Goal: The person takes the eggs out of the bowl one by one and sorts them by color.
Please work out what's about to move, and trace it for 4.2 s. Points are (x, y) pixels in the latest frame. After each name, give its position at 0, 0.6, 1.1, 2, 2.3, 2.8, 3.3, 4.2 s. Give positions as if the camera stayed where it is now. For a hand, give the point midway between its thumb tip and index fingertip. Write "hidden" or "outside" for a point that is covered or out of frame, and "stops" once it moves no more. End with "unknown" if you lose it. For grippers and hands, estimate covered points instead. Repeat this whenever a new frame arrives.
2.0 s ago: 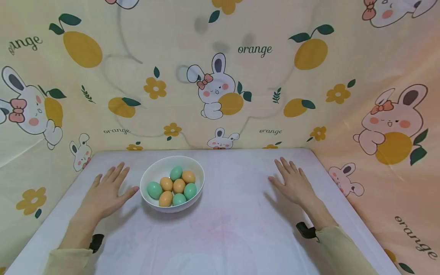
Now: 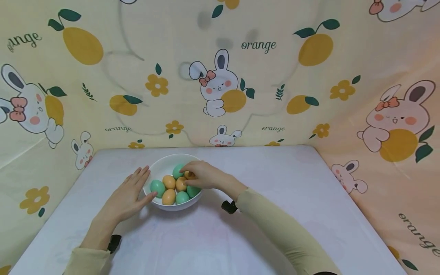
orange egg: (181, 184) (180, 184) (178, 185) (178, 185) (177, 184) (177, 180) (185, 170) (215, 162)
right hand: (186, 178) (183, 183) (181, 185) (181, 186) (180, 185) (180, 181) (188, 171) (218, 163)

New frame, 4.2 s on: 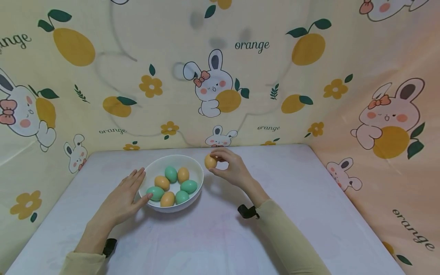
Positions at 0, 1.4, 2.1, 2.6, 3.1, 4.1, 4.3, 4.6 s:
orange egg: (210, 162) (223, 178) stops
right hand: (214, 163) (226, 178) (226, 177) (224, 169) (203, 167) (171, 190) (169, 193) (167, 196)

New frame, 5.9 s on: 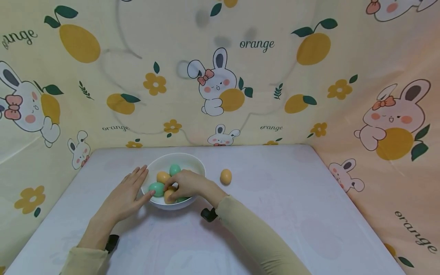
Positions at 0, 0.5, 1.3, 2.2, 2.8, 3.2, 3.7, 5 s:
orange egg: (169, 196) (169, 195) (169, 186) (190, 172) (210, 166) (224, 164) (237, 165) (238, 177)
right hand: (171, 196) (172, 194) (171, 186) (193, 173) (214, 168) (227, 165) (240, 165) (241, 176)

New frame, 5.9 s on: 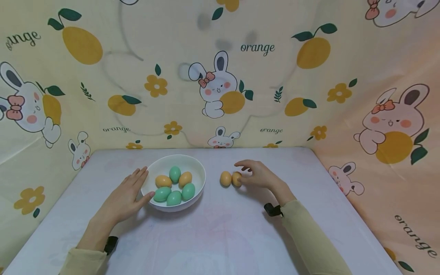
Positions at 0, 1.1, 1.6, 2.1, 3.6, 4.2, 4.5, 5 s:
right hand: (240, 172) (208, 164) (189, 172) (174, 176) (166, 184) (166, 183) (167, 183) (170, 181)

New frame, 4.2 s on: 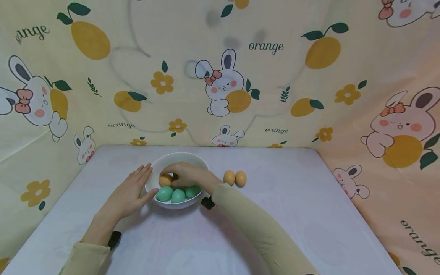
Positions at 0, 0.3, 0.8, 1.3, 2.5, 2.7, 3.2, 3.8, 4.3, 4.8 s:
orange egg: (165, 180) (166, 180) (170, 179) (175, 175) (203, 165) (210, 163) (227, 163) (244, 165) (253, 169) (252, 177)
right hand: (170, 181) (171, 181) (174, 179) (179, 176) (208, 167) (215, 165) (231, 164) (248, 167) (257, 170) (258, 175)

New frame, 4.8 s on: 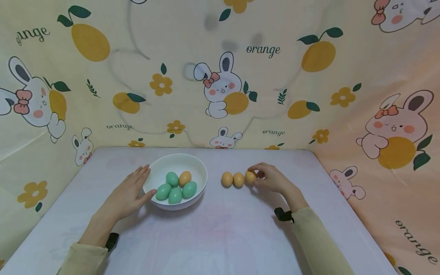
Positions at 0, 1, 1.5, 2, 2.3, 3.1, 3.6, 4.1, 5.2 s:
right hand: (256, 176) (255, 180) (254, 179) (245, 169) (232, 168) (202, 169) (189, 173) (184, 177) (183, 180)

